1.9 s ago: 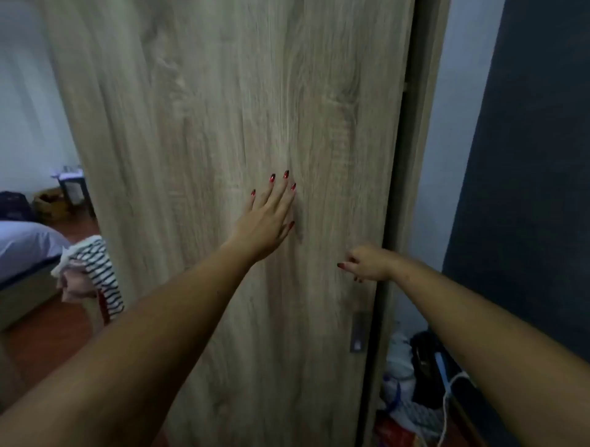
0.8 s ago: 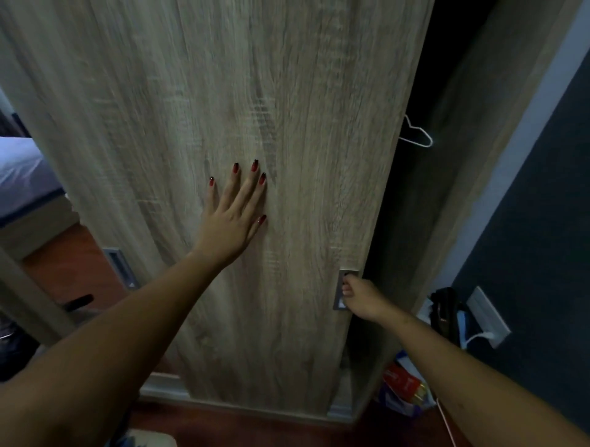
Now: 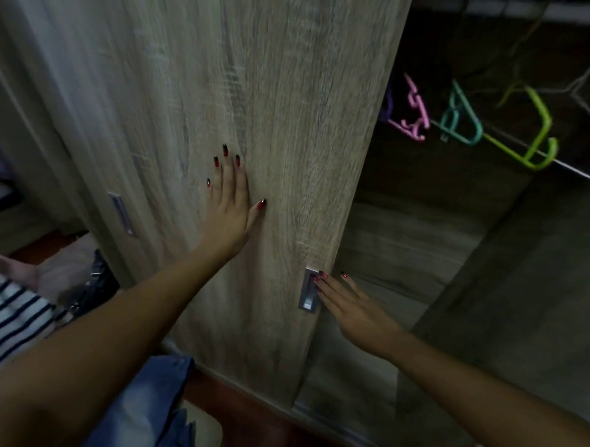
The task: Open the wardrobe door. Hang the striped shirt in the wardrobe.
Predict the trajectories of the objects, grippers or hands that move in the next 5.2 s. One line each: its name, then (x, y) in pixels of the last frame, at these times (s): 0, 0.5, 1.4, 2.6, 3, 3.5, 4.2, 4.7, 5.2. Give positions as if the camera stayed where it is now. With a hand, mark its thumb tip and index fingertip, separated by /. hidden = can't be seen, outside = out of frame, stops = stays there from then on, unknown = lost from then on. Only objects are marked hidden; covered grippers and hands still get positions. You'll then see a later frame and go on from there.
wooden sliding wardrobe door: (207, 157) (183, 128) (171, 143) (143, 42) stops
white and navy striped polo shirt: (23, 318) (23, 318) (23, 318) outside outside outside outside outside (509, 262)
left hand: (263, 202)/(239, 164) (245, 192)/(226, 151) (225, 195)/(204, 157) outside outside outside outside (35, 260)/(70, 244) (279, 157)/(316, 139)
right hand: (346, 322)/(324, 292) (311, 287)/(283, 266) (287, 291)/(265, 268) outside outside outside outside (187, 127)/(160, 134) (425, 153)/(430, 164)

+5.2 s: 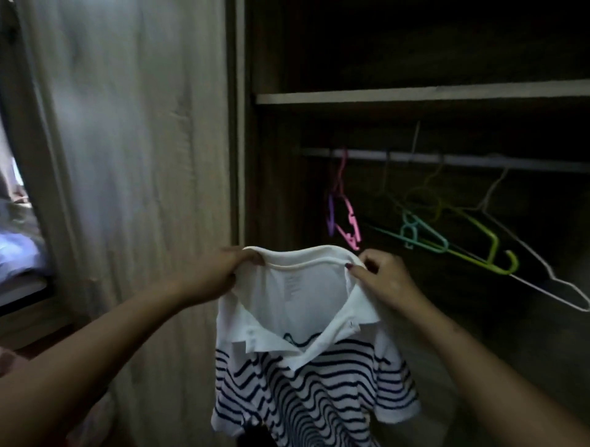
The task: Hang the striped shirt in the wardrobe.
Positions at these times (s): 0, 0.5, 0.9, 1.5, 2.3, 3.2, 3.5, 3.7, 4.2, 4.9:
white and navy striped polo shirt: (309, 359) (288, 325) (271, 322) (280, 345) (297, 362) (335, 398) (341, 379) (334, 375) (363, 352) (316, 285)
purple plastic hanger: (330, 210) (330, 210) (331, 199) (335, 262) (320, 280) (339, 293) (341, 279) (339, 281) (333, 246) (327, 174)
left hand: (231, 268)/(263, 254) (281, 235)/(297, 229) (272, 229)/(283, 223) (272, 257)/(288, 233) (279, 245)/(295, 233) (294, 295)/(291, 300) (280, 278)/(277, 286) (283, 276)/(278, 285) (298, 253)/(302, 239) (281, 227)/(282, 209)
right hand: (350, 263)/(355, 273) (322, 205)/(321, 197) (337, 208)/(330, 196) (355, 260)/(347, 268) (355, 276)/(344, 292) (348, 274)/(350, 298) (406, 293)/(399, 280) (411, 314)/(410, 317) (371, 262)/(367, 267) (323, 190)/(326, 192)

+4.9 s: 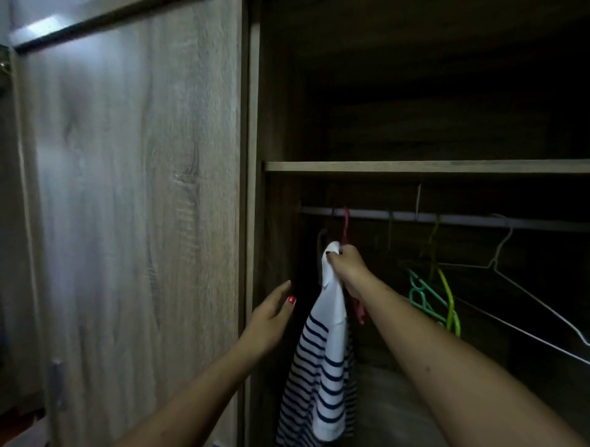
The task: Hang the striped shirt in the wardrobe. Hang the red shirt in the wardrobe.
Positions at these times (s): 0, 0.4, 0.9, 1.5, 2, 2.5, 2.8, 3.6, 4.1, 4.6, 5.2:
white and navy striped polo shirt: (323, 355) (329, 368) (341, 389) stops
red polo shirt: hidden hidden outside outside outside outside outside outside outside outside (284, 420)
pink plastic hanger: (348, 238) (348, 238) (348, 238) (348, 238) (348, 238) (348, 238) (348, 238) (348, 238) (348, 238) (348, 238) (362, 267)
left hand: (292, 298)/(290, 277) (290, 306)/(289, 284) (234, 324)/(245, 306) outside outside outside outside outside (148, 396)/(186, 368) (268, 325)/(292, 313) (282, 310)/(300, 301)
right hand: (330, 253)/(332, 253) (321, 275)/(327, 262) (273, 310)/(263, 302) outside outside outside outside outside (312, 353)/(303, 348) (350, 283)/(345, 276) (369, 310)/(378, 291)

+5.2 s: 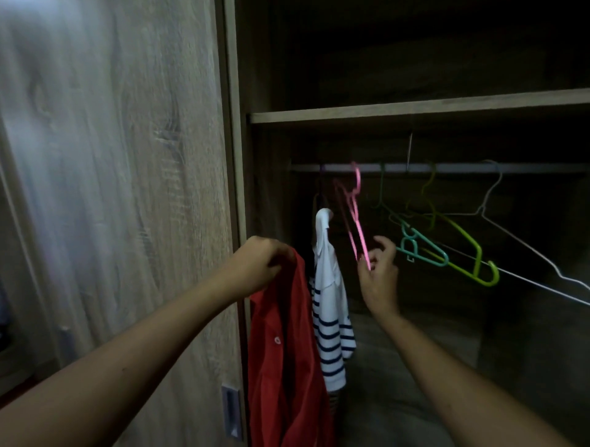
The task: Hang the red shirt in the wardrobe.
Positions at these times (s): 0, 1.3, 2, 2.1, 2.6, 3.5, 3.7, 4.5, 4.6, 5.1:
white and navy striped polo shirt: (330, 304) (330, 304) (330, 304) (330, 304) (330, 304) (330, 304) (330, 304) (288, 311) (287, 301) (290, 302)
red polo shirt: (286, 359) (375, 446) outside outside outside outside outside (393, 368) (356, 333) (317, 307)
pink plastic hanger: (355, 219) (382, 345) (393, 312) (397, 311) (361, 318) (370, 291) (391, 293) (365, 240) (348, 211) (349, 182)
left hand: (278, 262)/(296, 254) (269, 299)/(296, 290) (324, 320)/(314, 319) (322, 313)/(317, 321) (288, 316)/(277, 317) (310, 282)/(308, 285) (316, 242)/(321, 241) (298, 231)/(305, 214) (290, 234)/(293, 216) (292, 248)/(295, 244)
right hand: (363, 260)/(371, 241) (411, 359)/(413, 366) (414, 302)/(402, 306) (420, 304)/(409, 302) (424, 332)/(422, 331) (444, 324)/(446, 328) (464, 327)/(463, 332) (391, 261)/(391, 268) (374, 233)/(369, 239) (347, 213)/(343, 212)

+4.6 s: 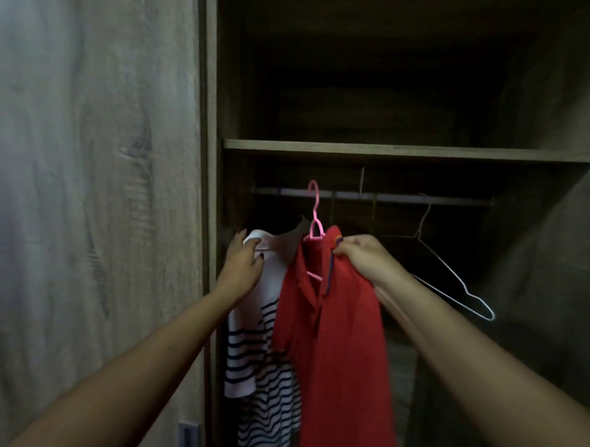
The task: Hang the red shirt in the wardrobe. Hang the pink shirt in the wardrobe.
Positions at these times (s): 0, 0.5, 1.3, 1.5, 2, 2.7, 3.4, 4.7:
white and navy striped polo shirt: (258, 323) (245, 317) (337, 326) stops
red polo shirt: (336, 346) (297, 330) (343, 286) stops
pink polo shirt: hidden hidden outside outside outside outside outside (412, 429)
pink plastic hanger: (316, 235) (314, 208) (311, 221) stops
left hand: (256, 255)/(259, 237) (257, 269)/(259, 264) (240, 335)/(247, 311) (124, 397)/(136, 368) outside outside outside (348, 353)/(342, 351)
right hand: (337, 254)/(335, 260) (310, 235)/(305, 234) (273, 319)/(261, 297) (193, 353)/(177, 342) outside outside outside (398, 317)/(384, 314)

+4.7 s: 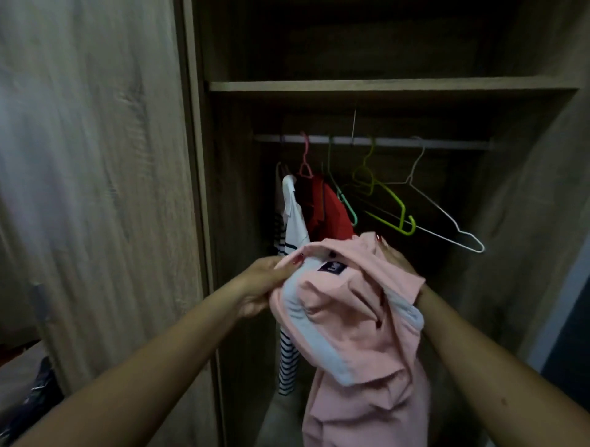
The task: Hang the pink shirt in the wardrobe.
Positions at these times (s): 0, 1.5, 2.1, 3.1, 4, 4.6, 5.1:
pink polo shirt: (360, 332) (307, 350) (297, 343) (299, 333) (257, 306) (260, 320) (267, 343)
teal green plastic hanger: (341, 198) (341, 198) (341, 198) (341, 198) (339, 192) (339, 233) (314, 267)
left hand: (304, 266)/(306, 269) (245, 296)/(253, 279) (248, 270)/(258, 265) (245, 261)/(240, 257) (252, 220)/(252, 214) (235, 234)/(240, 220) (251, 246)/(257, 231)
right hand: (363, 247)/(355, 246) (363, 246)/(372, 264) (365, 247)/(375, 266) (357, 247)/(368, 263) (352, 209)/(354, 188) (341, 262)/(343, 250) (341, 272)/(340, 278)

